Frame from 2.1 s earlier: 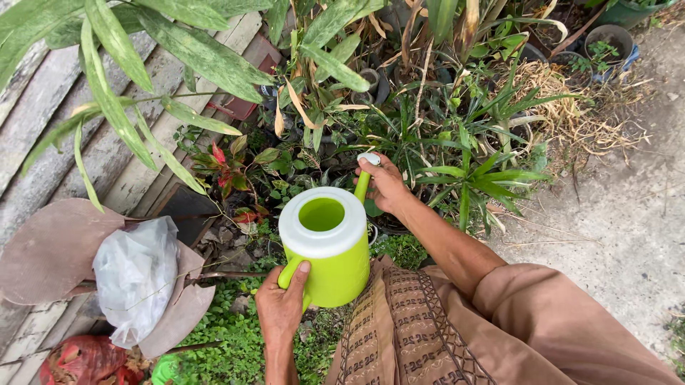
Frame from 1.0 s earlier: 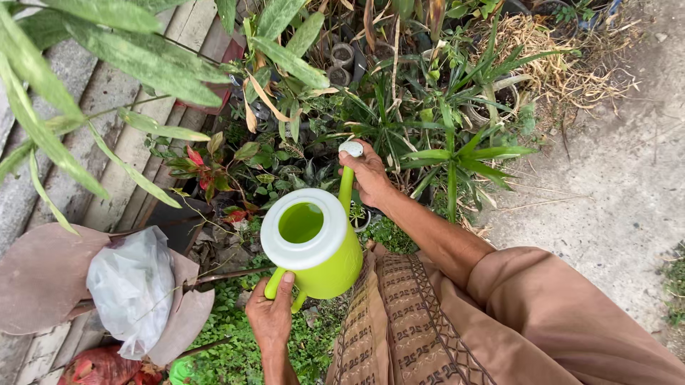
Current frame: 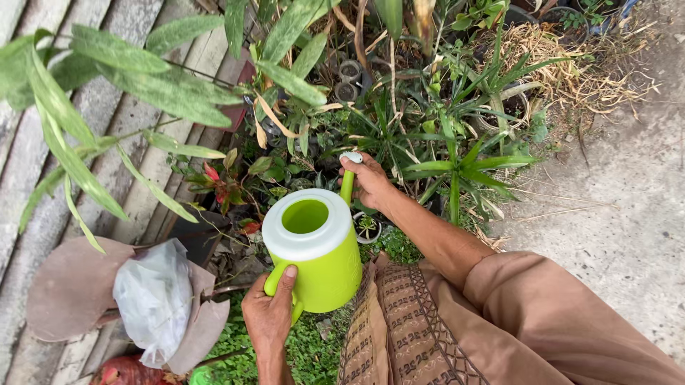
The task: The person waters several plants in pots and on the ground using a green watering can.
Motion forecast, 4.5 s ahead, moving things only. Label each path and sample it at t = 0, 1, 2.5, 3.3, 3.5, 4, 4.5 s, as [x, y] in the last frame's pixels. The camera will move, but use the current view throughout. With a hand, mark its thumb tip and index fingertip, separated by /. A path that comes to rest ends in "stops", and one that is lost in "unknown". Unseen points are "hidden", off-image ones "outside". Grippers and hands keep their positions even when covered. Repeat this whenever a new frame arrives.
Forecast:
green watering can with white top: [314, 250] [306, 257] [314, 236] [293, 278] [295, 277] [306, 268] [316, 240]
left hand: [290, 269]/[291, 276] [278, 288]/[280, 295] [289, 262]/[289, 275] [260, 312]/[262, 316] [262, 310]/[264, 316] [278, 297]/[278, 302] [294, 268]/[294, 274]
right hand: [343, 159]/[347, 155] [336, 169]/[347, 156] [343, 147]/[348, 141] [329, 194]/[342, 176] [332, 194]/[343, 177] [344, 177]/[352, 165] [349, 151]/[352, 147]

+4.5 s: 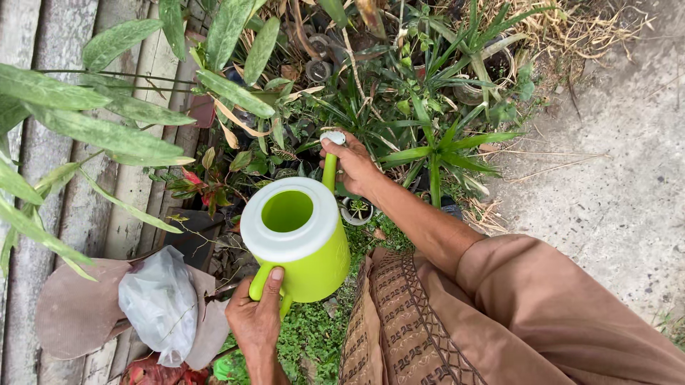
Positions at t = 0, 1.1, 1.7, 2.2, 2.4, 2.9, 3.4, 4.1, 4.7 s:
green watering can with white top: [298, 240] [281, 276] [276, 267] [289, 237] [289, 237] [280, 265] [274, 282] [298, 252] [305, 238]
left hand: [276, 273]/[277, 277] [254, 313]/[257, 315] [248, 304]/[250, 309] [265, 268]/[265, 274] [264, 270]/[264, 277] [252, 304]/[255, 308] [249, 321]/[252, 324] [272, 284]/[275, 292] [279, 271]/[282, 285]
right hand: [324, 143]/[328, 136] [304, 190]/[315, 168] [303, 173]/[312, 158] [321, 139]/[326, 131] [320, 138]/[326, 128] [304, 175]/[314, 155] [297, 193]/[308, 172] [330, 150]/[336, 143] [333, 139]/[339, 133]

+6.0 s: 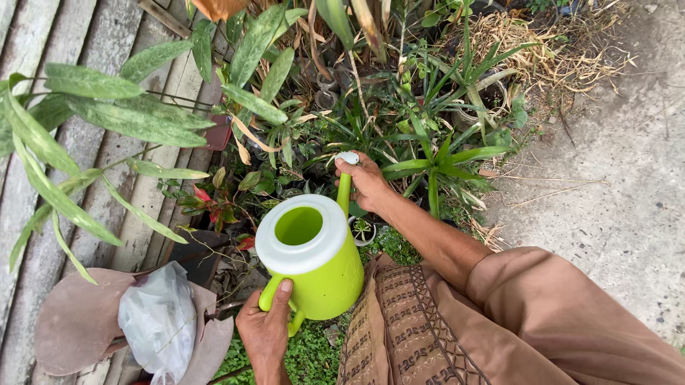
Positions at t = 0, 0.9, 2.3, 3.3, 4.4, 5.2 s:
green watering can with white top: [310, 256] [315, 246] [323, 236] [304, 264] [319, 238] [302, 266]
left hand: [284, 285]/[286, 295] [291, 279]/[292, 288] [305, 261]/[306, 273] [276, 298]/[278, 302] [295, 266]/[296, 276] [275, 299]/[278, 303]
right hand: [337, 163]/[342, 158] [341, 154]/[350, 142] [348, 145]/[351, 143] [332, 172]/[340, 158] [345, 146]/[349, 140] [329, 173]/[338, 160]

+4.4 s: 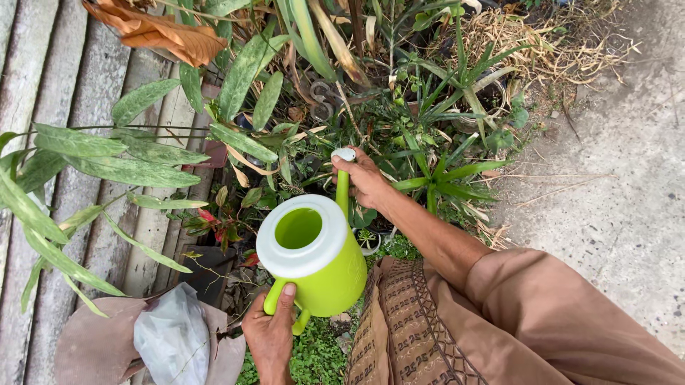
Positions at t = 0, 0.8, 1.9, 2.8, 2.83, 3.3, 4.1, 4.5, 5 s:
green watering can with white top: [312, 256] [298, 283] [309, 255] [301, 282] [301, 283] [311, 264] [308, 269] [305, 281] [311, 274]
left hand: [289, 287]/[291, 296] [273, 318]/[277, 321] [288, 285]/[289, 296] [274, 317]/[278, 323] [274, 317]/[278, 323] [290, 296]/[292, 304] [285, 306]/[288, 311] [281, 318]/[284, 319] [287, 307]/[290, 318]
right hand: [335, 160]/[340, 152] [320, 189]/[329, 174] [336, 157]/[338, 153] [327, 188]/[334, 177] [327, 188]/[333, 177] [338, 167]/[342, 161] [330, 174]/[336, 163] [327, 188]/[334, 174] [336, 175]/[341, 166]

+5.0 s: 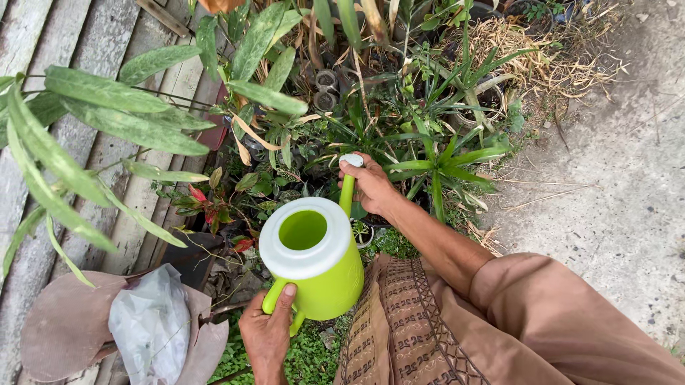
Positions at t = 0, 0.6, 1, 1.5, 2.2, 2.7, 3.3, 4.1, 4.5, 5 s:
green watering can with white top: [312, 258] [322, 238] [311, 248] [307, 262] [326, 243] [319, 244] [308, 260] [326, 244] [321, 243] [308, 261]
left hand: [289, 287]/[290, 299] [305, 264]/[305, 274] [286, 282]/[287, 289] [282, 297]/[283, 304] [309, 267]/[310, 278] [297, 280]/[298, 287] [282, 299]/[284, 305] [309, 272]/[309, 283] [300, 272]/[301, 282] [281, 296]/[283, 302]
right hand: [343, 163]/[347, 156] [350, 146]/[351, 145] [340, 155]/[346, 146] [337, 171]/[346, 158] [353, 150]/[354, 149] [345, 150]/[349, 143] [339, 167]/[346, 154] [353, 150]/[356, 145] [350, 150]/[355, 143] [340, 169]/[348, 157]

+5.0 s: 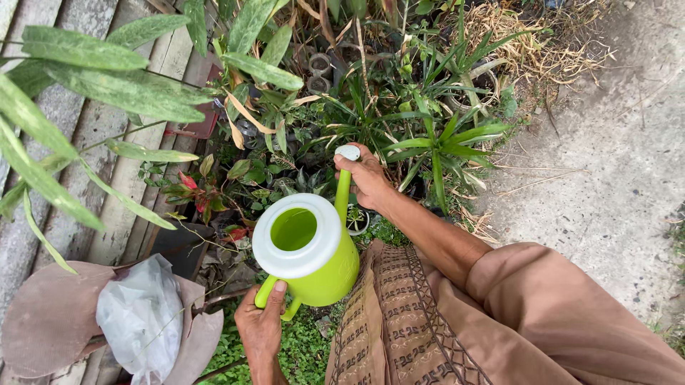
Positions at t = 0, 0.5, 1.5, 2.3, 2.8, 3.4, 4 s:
green watering can with white top: [306, 250] [306, 249] [312, 236] [307, 251] [324, 230] [314, 237] [308, 254]
left hand: [280, 285]/[282, 291] [281, 282]/[282, 292] [287, 268]/[288, 279] [281, 282]/[282, 290] [308, 253]/[306, 265] [290, 274]/[290, 282] [282, 289]/[282, 294]
right hand: [337, 159]/[345, 147] [339, 156]/[344, 148] [344, 145]/[350, 138] [341, 159]/[347, 151] [353, 140]/[355, 139] [345, 146]/[353, 134] [343, 163]/[350, 152]

